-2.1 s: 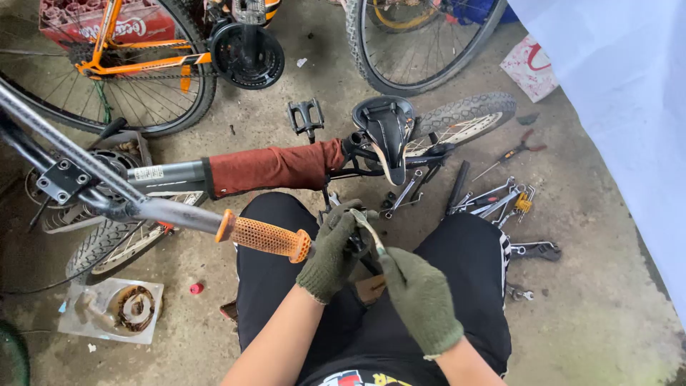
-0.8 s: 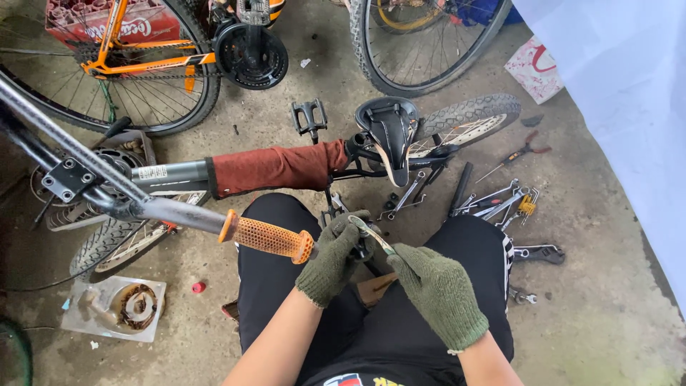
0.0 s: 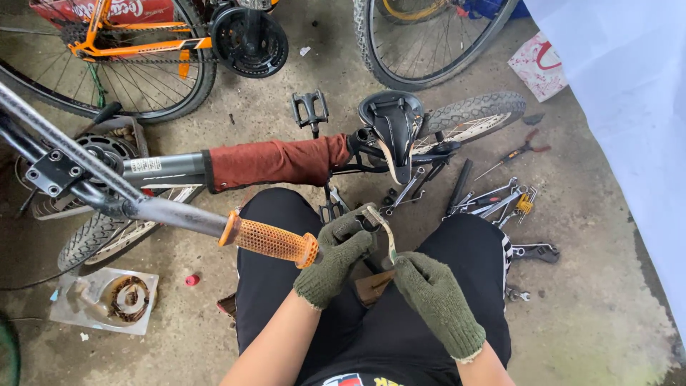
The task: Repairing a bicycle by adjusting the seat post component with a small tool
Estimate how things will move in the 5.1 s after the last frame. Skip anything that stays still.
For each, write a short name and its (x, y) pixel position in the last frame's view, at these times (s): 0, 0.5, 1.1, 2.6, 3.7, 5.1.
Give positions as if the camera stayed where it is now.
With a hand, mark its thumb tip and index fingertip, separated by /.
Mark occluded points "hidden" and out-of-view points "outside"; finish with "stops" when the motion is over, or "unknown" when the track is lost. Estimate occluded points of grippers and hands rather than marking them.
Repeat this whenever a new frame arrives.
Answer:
old toothbrush: (390, 238) (383, 241) (389, 235) (381, 234) (376, 230) (373, 237)
small black metal bicycle part: (364, 231) (360, 240) (363, 238) (355, 237) (350, 231) (347, 225)
left hand: (367, 243)/(375, 213) (356, 228)/(368, 207) (365, 226)/(376, 208) (353, 210)/(370, 205) (347, 210)/(361, 197) (338, 205)/(355, 202)
right hand: (399, 266)/(388, 263) (393, 272)/(391, 262) (396, 260)/(400, 249) (386, 261)/(389, 260) (381, 256)/(384, 258) (378, 263)/(379, 268)

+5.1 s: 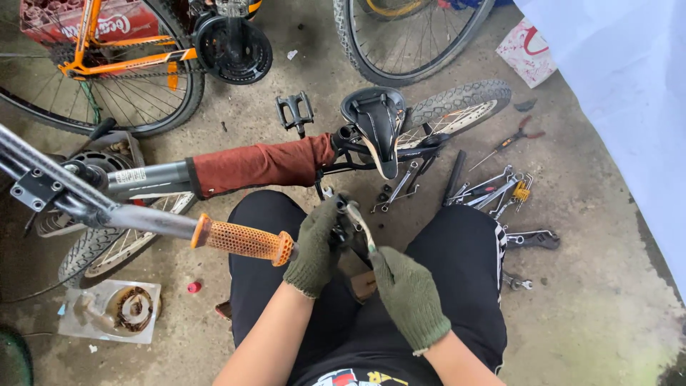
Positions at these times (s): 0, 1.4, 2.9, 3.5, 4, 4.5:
old toothbrush: (368, 234) (379, 233) (368, 228) (376, 211) (383, 198) (381, 202)
small black metal bicycle part: (342, 223) (336, 222) (352, 227) (359, 218) (365, 225) (349, 218)
left hand: (331, 204)/(349, 200) (327, 202)/(342, 193) (346, 212)/(359, 196) (355, 212)/(359, 201) (363, 226)/(364, 201) (346, 211)/(351, 197)
right hand: (374, 259)/(376, 264) (386, 259)/(386, 253) (375, 257)/(369, 253) (370, 240)/(379, 218) (379, 226)/(374, 221) (377, 248)/(375, 226)

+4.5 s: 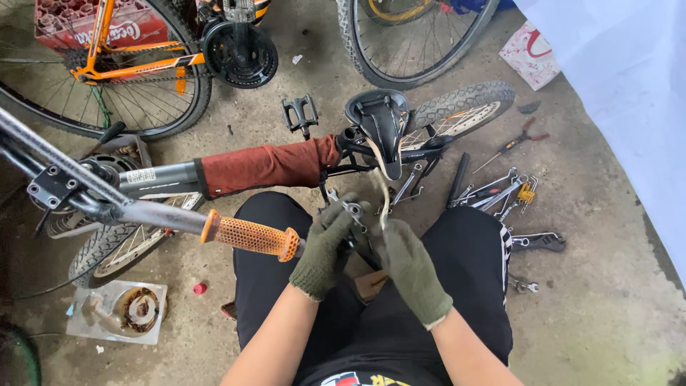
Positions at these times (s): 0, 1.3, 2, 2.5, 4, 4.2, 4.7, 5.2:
old toothbrush: (386, 202) (365, 220) (363, 227) (364, 219) (381, 215) (382, 202) (405, 188) (370, 216)
small black metal bicycle part: (354, 218) (348, 227) (343, 228) (349, 228) (340, 216) (354, 218) (371, 210) (349, 218)
left hand: (351, 211)/(356, 197) (342, 202)/(345, 206) (342, 199)/(349, 205) (345, 206)/(355, 197) (331, 197)/(341, 189) (355, 199)/(354, 201) (374, 217)/(370, 206) (349, 204)/(352, 211)
right hand: (382, 248)/(379, 226) (368, 243)/(374, 234) (360, 255)/(365, 263) (367, 251)/(363, 248) (383, 245)/(384, 239) (367, 234)/(383, 211) (380, 205)/(378, 215) (379, 236)/(377, 222)

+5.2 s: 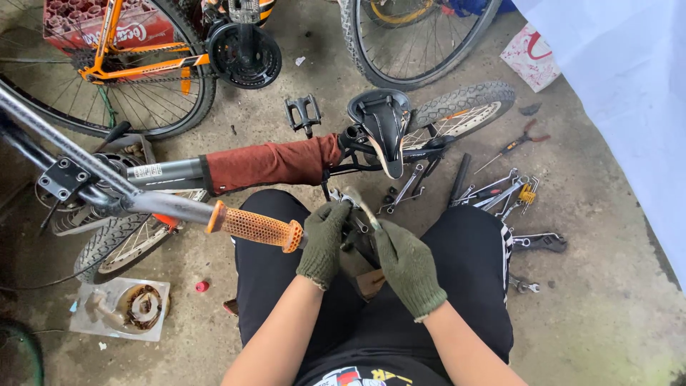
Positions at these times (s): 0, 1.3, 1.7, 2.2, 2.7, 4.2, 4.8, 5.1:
right hand: (379, 235)/(377, 221) (382, 243)/(383, 242) (382, 245)/(384, 241) (379, 238)/(380, 235) (378, 244)/(381, 241) (374, 250)/(381, 230) (377, 241)/(379, 237) (374, 243)/(378, 241)

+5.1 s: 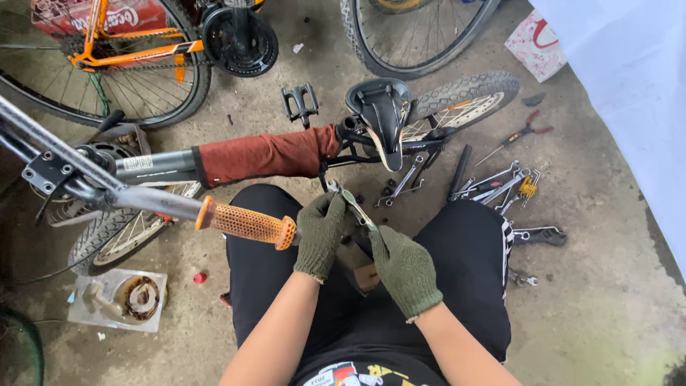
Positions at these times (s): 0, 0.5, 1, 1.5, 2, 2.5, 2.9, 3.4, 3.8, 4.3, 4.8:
left hand: (339, 197)/(346, 206) (339, 201)/(342, 201) (350, 198)/(352, 199) (342, 201)/(345, 199) (351, 203)/(352, 200) (346, 199)/(349, 199) (344, 198)/(348, 197) (355, 202)/(360, 204) (346, 199)/(350, 199) (344, 199)/(349, 196) (352, 199)/(357, 200)
right hand: (374, 239)/(377, 237) (374, 241)/(378, 243) (377, 235)/(379, 232) (380, 242)/(382, 242) (379, 233)/(383, 239) (379, 240)/(382, 239) (378, 242)/(382, 241) (382, 238)/(384, 236) (379, 238)/(381, 237) (380, 244)/(385, 249) (380, 236)/(383, 240)

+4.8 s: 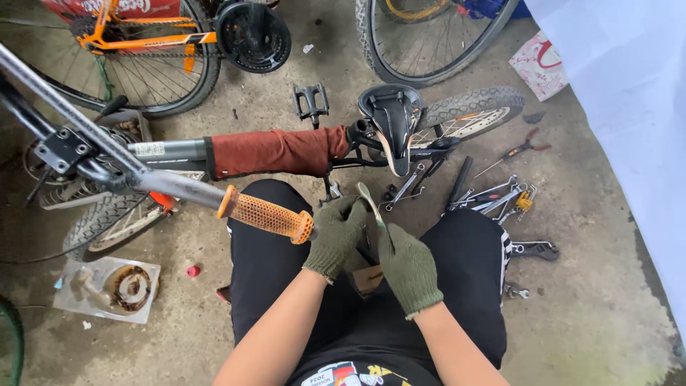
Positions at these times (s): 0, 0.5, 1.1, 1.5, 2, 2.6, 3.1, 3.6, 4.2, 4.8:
old toothbrush: (374, 208) (371, 215) (373, 213) (372, 212) (374, 221) (372, 217) (374, 218) (372, 211) (413, 206) (412, 186)
small black metal bicycle part: (357, 207) (355, 207) (357, 209) (358, 210) (357, 209) (355, 209) (358, 209) (358, 211) (382, 213) (384, 221)
left hand: (358, 198)/(362, 200) (354, 200)/(357, 199) (355, 200)/(359, 201) (356, 204)/(361, 205) (356, 202)/(357, 199) (353, 202)/(356, 199) (355, 202)/(356, 199) (356, 206)/(358, 203) (379, 216)/(380, 212) (374, 218)/(388, 211)
right hand: (382, 237)/(385, 241) (380, 240)/(382, 243) (382, 240)/(384, 245) (375, 244)/(381, 250) (384, 255)/(382, 243) (377, 245)/(382, 250) (376, 243)/(384, 253) (375, 240)/(383, 248) (388, 211)/(395, 227) (387, 211)/(400, 208)

